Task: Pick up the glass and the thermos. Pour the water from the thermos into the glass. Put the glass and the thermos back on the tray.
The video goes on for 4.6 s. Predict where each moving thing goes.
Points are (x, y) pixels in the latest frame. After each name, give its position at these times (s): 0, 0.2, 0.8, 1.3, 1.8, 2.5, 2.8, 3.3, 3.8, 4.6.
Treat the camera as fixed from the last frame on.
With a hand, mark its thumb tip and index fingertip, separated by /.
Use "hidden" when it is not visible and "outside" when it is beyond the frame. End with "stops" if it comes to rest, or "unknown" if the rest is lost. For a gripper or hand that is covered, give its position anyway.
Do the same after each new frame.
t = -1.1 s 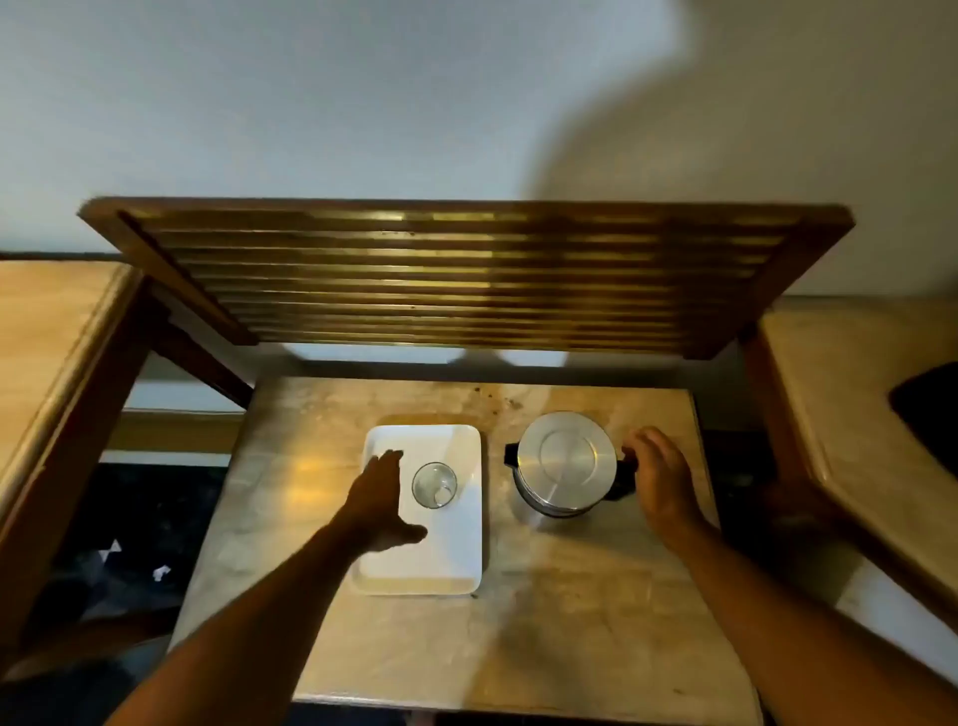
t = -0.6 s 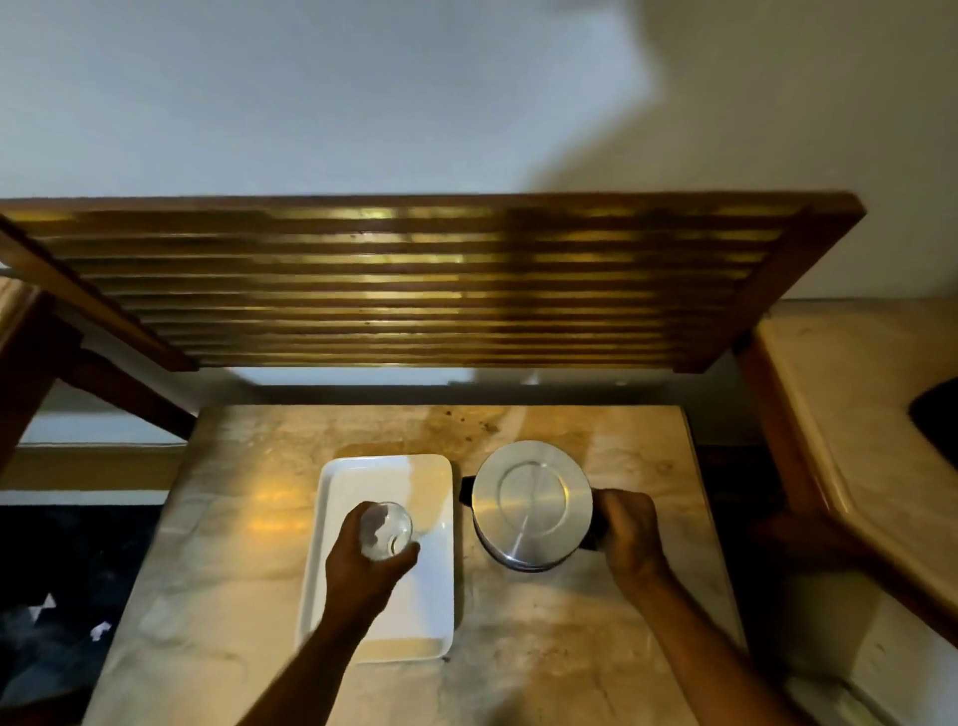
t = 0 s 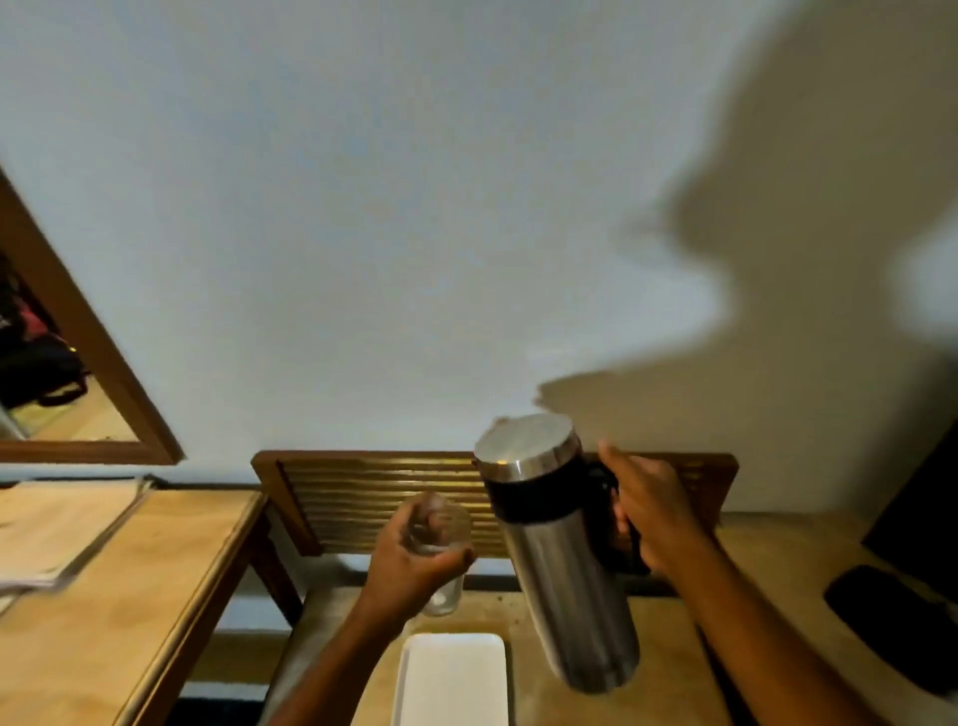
clear drinking glass: (440, 554) (403, 483) (347, 431) (364, 392) (378, 393) (394, 414) (392, 419) (396, 418) (394, 408) (457, 511)
steel thermos with blue handle: (560, 557) (531, 478) (526, 338) (538, 240) (545, 211) (549, 208) (547, 213) (544, 220) (566, 267) (543, 522)
left hand: (475, 564)/(451, 511) (441, 470)/(413, 425) (386, 394)/(353, 352) (406, 353)/(369, 304) (415, 364)/(389, 316) (436, 392)/(402, 345) (435, 392)/(404, 346) (440, 396)/(406, 354) (432, 383)/(404, 334) (483, 526)/(463, 474)
right hand: (602, 443)/(605, 486) (573, 318)/(584, 374) (453, 162)/(504, 177) (415, 89)/(470, 89) (408, 63)/(469, 70) (399, 76)/(463, 91) (397, 81)/(464, 111) (399, 93)/(464, 122) (470, 118)/(534, 137) (617, 477)/(612, 503)

